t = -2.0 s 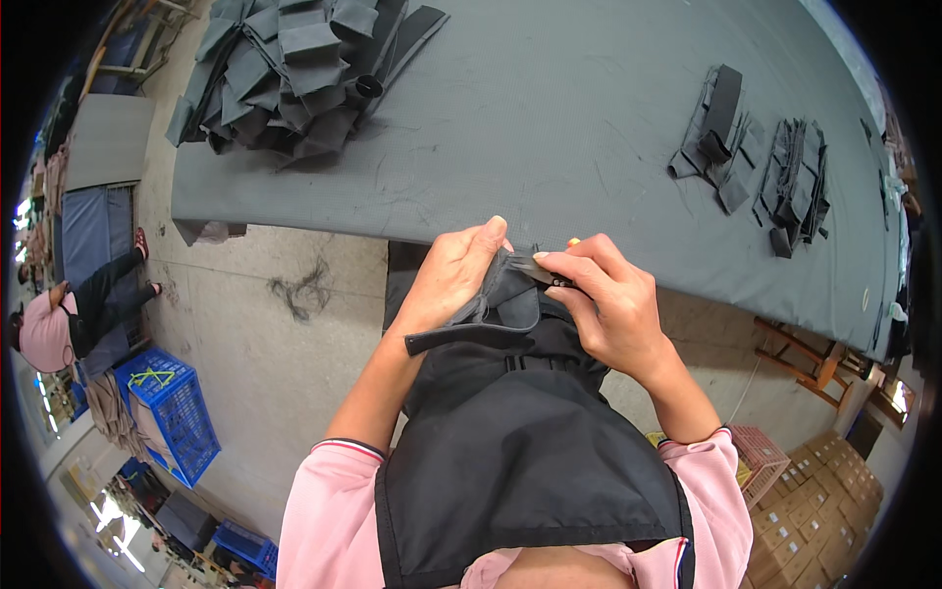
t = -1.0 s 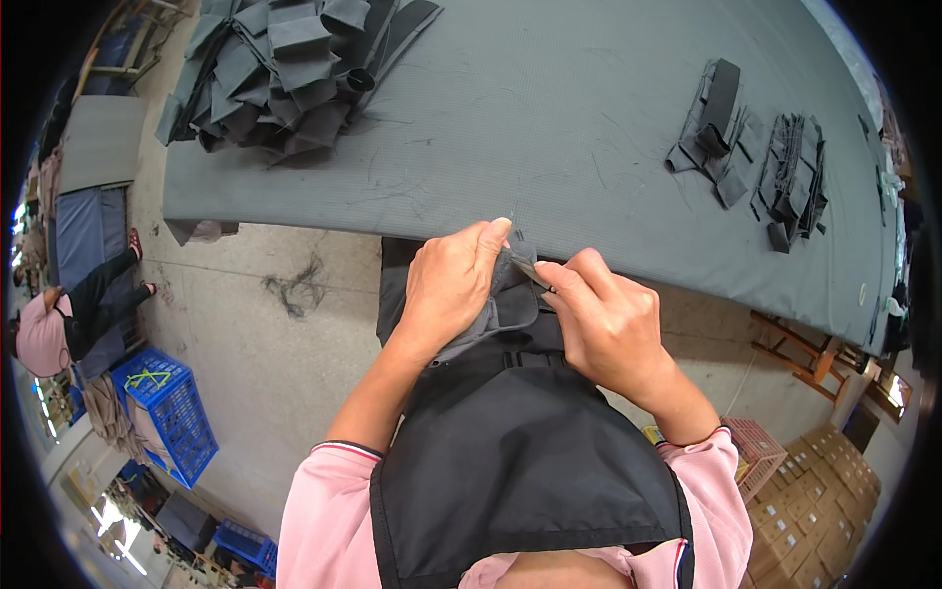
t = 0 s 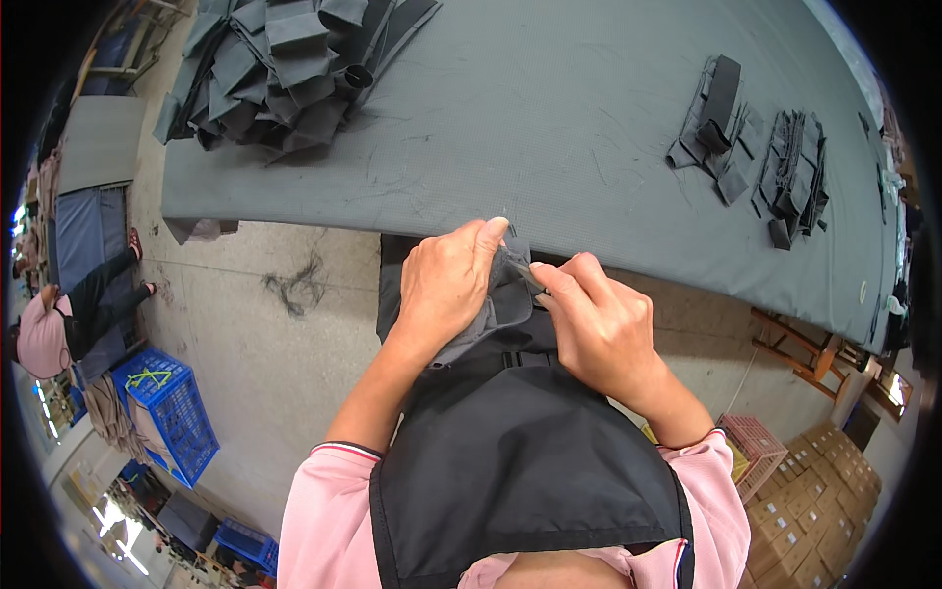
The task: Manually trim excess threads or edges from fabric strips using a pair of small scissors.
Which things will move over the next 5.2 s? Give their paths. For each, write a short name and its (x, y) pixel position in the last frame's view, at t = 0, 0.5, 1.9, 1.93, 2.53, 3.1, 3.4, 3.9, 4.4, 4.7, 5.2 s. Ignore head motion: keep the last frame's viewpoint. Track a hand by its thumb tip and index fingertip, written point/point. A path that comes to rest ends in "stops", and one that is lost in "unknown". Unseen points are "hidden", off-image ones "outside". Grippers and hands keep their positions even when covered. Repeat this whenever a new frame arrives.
dark gray fabric strip: (499, 303) (499, 305) (493, 298) (493, 299) (490, 294) (483, 324) (478, 335) (473, 339) (474, 342) (479, 328) (507, 225)
small black thread snips: (531, 278) (537, 276) (523, 275) (521, 278) (588, 317) (513, 294) (507, 310) (497, 322) (509, 311) (516, 304) (564, 257)
yellow stick tool with orange tip: hidden (571, 258) (587, 231) (592, 232) (541, 332) (525, 235) hidden hidden hidden (526, 266) (538, 256)
left hand: (499, 220)/(489, 246) (500, 222)/(491, 248) (476, 206)/(482, 229) (475, 206)/(482, 230) (484, 216)/(491, 247) (501, 239)/(506, 270) (509, 249)/(510, 278) (514, 255)/(517, 285) (520, 265)/(521, 294) (508, 245)/(514, 270) (499, 281)/(490, 225)
right hand: (556, 297)/(547, 270) (555, 297)/(549, 268) (539, 291)/(541, 264) (538, 292)/(540, 265) (544, 349)/(550, 333) (540, 302)/(521, 279) (543, 312)/(523, 292) (546, 330)/(517, 306) (537, 344)/(496, 319) (552, 322)/(522, 285) (538, 258)/(531, 243)

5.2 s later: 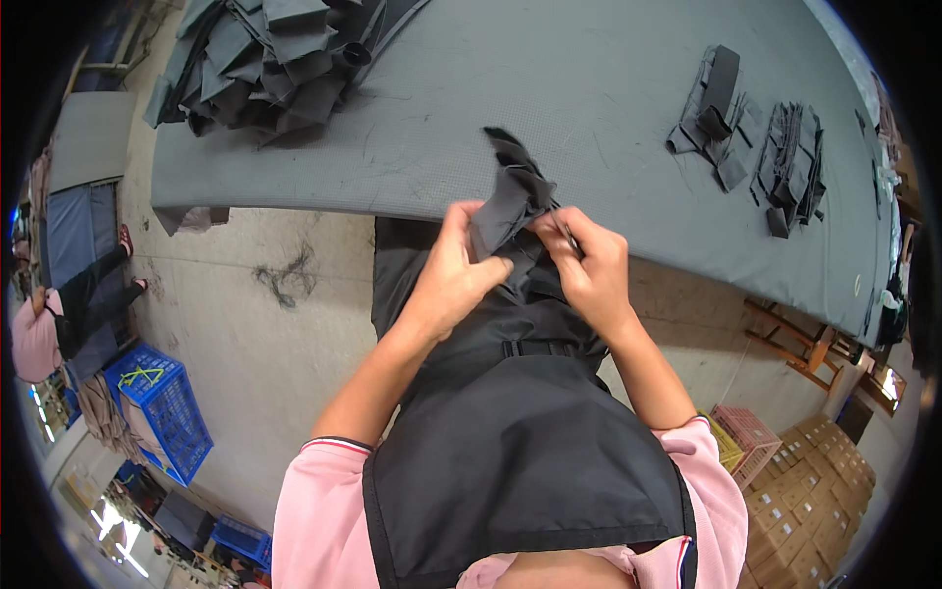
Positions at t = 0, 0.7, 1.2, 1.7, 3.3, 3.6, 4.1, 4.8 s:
dark gray fabric strip: (511, 206) (480, 176) (484, 174) (468, 176) (441, 173) (442, 167) (449, 175) (463, 188)
small black thread snips: (570, 240) (523, 247) (524, 246) (539, 240) (519, 282) (523, 247) (514, 257) (538, 244)
yellow stick tool with orange tip: (546, 237) (560, 226) (590, 236) hidden (568, 239) (566, 231) (563, 216) (563, 224)
left hand: (503, 264)/(493, 206) (499, 243)/(468, 190) (500, 244)/(470, 192) (493, 234)/(466, 184) (411, 167)/(450, 161) (407, 177)/(457, 172) (416, 181)/(455, 175) (423, 184)/(473, 191)
right hand: (542, 240)/(535, 225) (539, 266)/(536, 235) (539, 268)/(537, 239) (521, 257)/(526, 223) (521, 290)/(521, 267) (518, 257)/(525, 230) (516, 259)/(521, 240) (534, 250)/(544, 227)

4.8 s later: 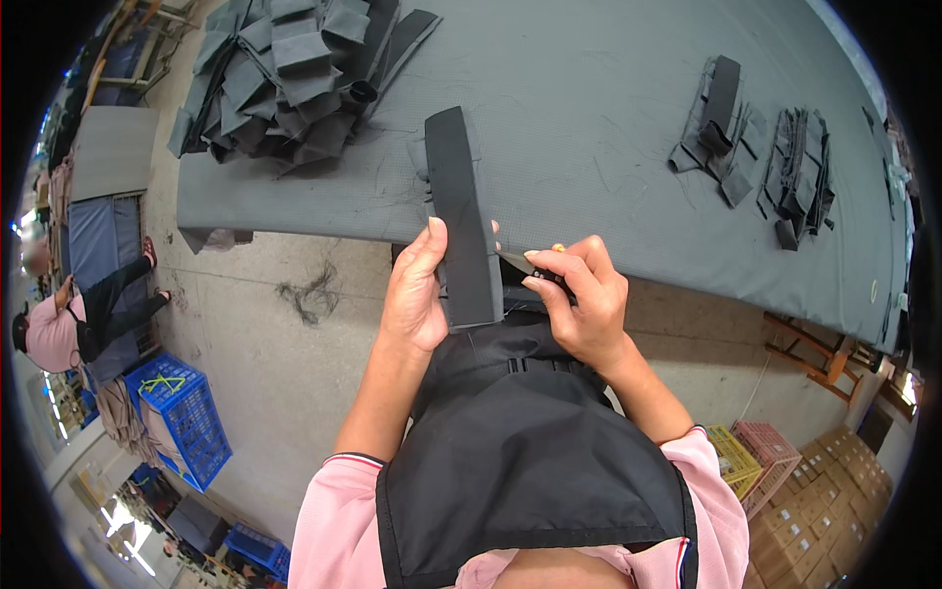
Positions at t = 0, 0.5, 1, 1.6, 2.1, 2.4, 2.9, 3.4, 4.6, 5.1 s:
dark gray fabric strip: (464, 218) (457, 238) (472, 239) (479, 239) (457, 221) (456, 232) (465, 268) (473, 279) stops
small black thread snips: (534, 269) (491, 275) (482, 292) (483, 295) (499, 292) (537, 282) (557, 265) (535, 252) (555, 262) (541, 261)
yellow stick tool with orange tip: (558, 249) (515, 239) (514, 250) (513, 263) (555, 260) (562, 252) (574, 239) (585, 226) (559, 234) (553, 232)
left hand: (426, 215)/(474, 220) (460, 240)/(500, 232) (470, 255)/(517, 246) (475, 248)/(523, 242) (422, 226)/(443, 245) (431, 237)/(447, 247) (435, 227)/(486, 231) (446, 235)/(487, 253) (447, 230)/(502, 244) (456, 245)/(491, 229)
right hand: (532, 275)/(538, 253) (494, 283)/(499, 259) (485, 298)/(482, 275) (483, 304)/(484, 281) (511, 308)/(512, 282) (511, 296)/(524, 253) (539, 275)/(550, 241) (537, 260)/(538, 237) (543, 267)/(547, 245) (533, 264)/(532, 239)

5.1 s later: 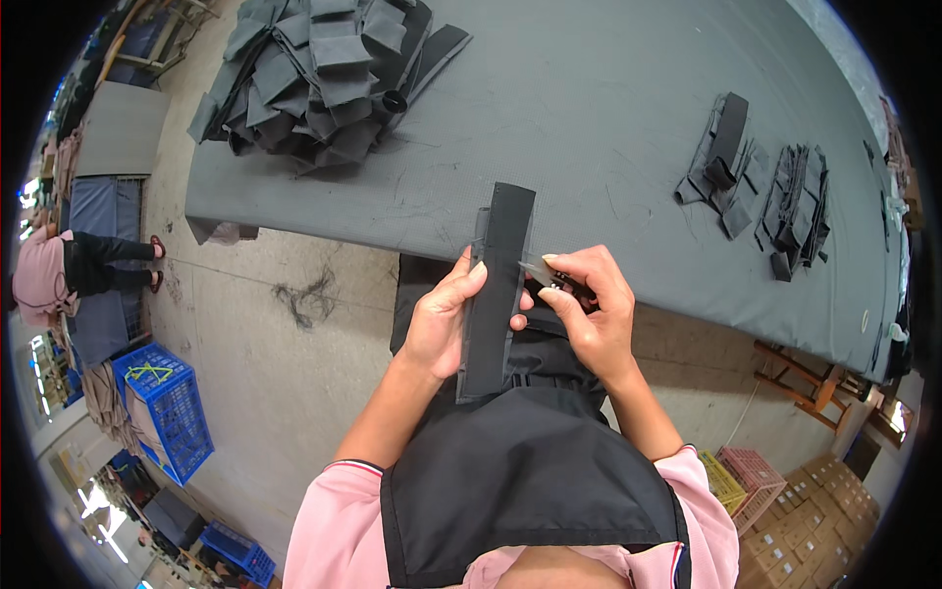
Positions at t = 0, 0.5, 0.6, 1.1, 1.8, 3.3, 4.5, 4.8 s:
dark gray fabric strip: (495, 292) (499, 296) (501, 297) (511, 288) (507, 241) (495, 289) (500, 276) (502, 277)
small black thread snips: (555, 281) (542, 277) (541, 280) (596, 234) (572, 243) (578, 228) (552, 276) (539, 273)
yellow stick tool with orange tip: (569, 255) (564, 252) (562, 254) (561, 276) (622, 236) (562, 260) (581, 254) (584, 244)
left hand: (477, 260)/(509, 248) (488, 270)/(512, 254) (494, 274)/(511, 254) (532, 290)/(526, 264) (523, 274)/(515, 244) (483, 259)/(513, 248) (512, 278)/(492, 238) (512, 287)/(502, 247)
right hand: (547, 283)/(548, 260) (540, 279)/(541, 263) (539, 282)/(542, 264) (557, 240)/(549, 216) (575, 250)/(583, 236) (574, 239)/(578, 220) (549, 283)/(561, 263) (552, 283)/(554, 263)

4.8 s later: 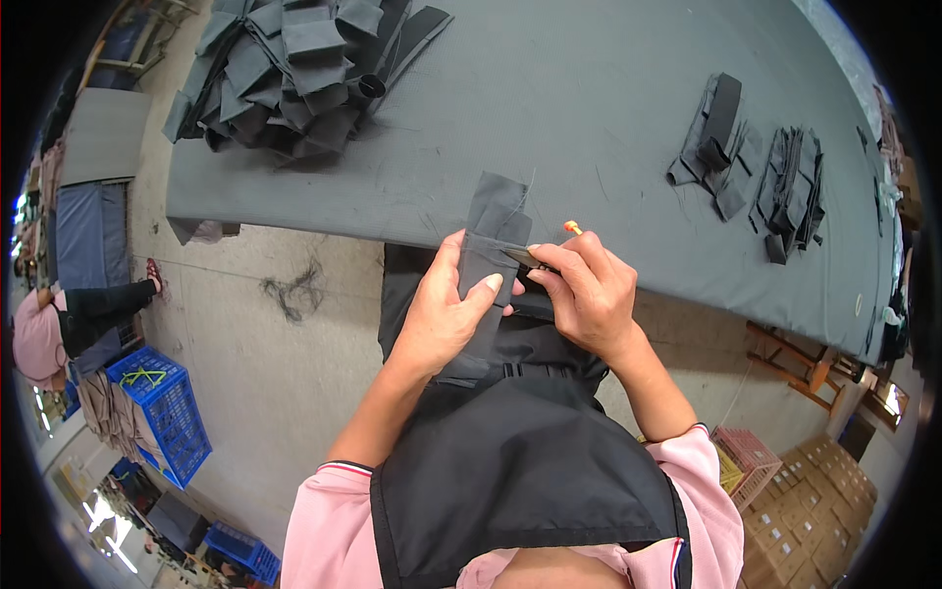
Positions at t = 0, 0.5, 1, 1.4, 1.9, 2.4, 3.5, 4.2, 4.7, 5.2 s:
small black thread snips: (527, 259) (524, 260) (545, 258) (545, 284) (531, 280) (524, 289) (505, 287) (532, 253) (519, 253) (530, 263)
yellow stick tool with orange tip: (574, 228) (584, 221) (582, 227) (577, 238) (570, 252) (563, 266) hidden hidden (565, 234) hidden
left hand: (499, 275)/(487, 234) (507, 286)/(486, 234) (511, 291)/(496, 240) (507, 278)/(492, 235) (485, 270)/(479, 237) (486, 267)/(478, 227) (495, 292)/(482, 246) (502, 291)/(490, 236) (503, 300)/(490, 241) (503, 302)/(493, 245)
right hand: (541, 269)/(543, 249) (542, 272)/(545, 251) (550, 270)/(559, 250) (522, 286)/(530, 264) (513, 289)/(514, 260) (523, 304)/(536, 278) (517, 301)/(521, 280) (543, 265)/(547, 237) (534, 265)/(531, 240) (531, 270)/(534, 245)

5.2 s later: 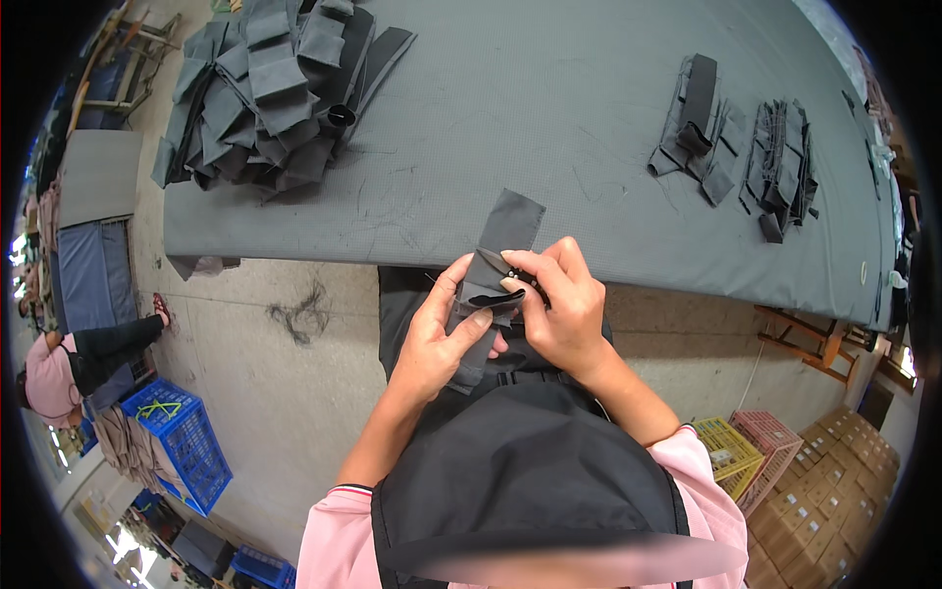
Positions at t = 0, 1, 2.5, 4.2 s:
dark gray fabric strip: (490, 283) (470, 267) (425, 242) (430, 241)
small black thread snips: (511, 272) (537, 268) (523, 326) (478, 336)
left hand: (489, 313)/(476, 258) (469, 294)/(458, 242) (401, 215)/(414, 209) (404, 211)/(421, 209)
right hand: (514, 279)/(512, 254) (532, 279)/(537, 250) (518, 338)/(526, 308) (486, 344)/(488, 327)

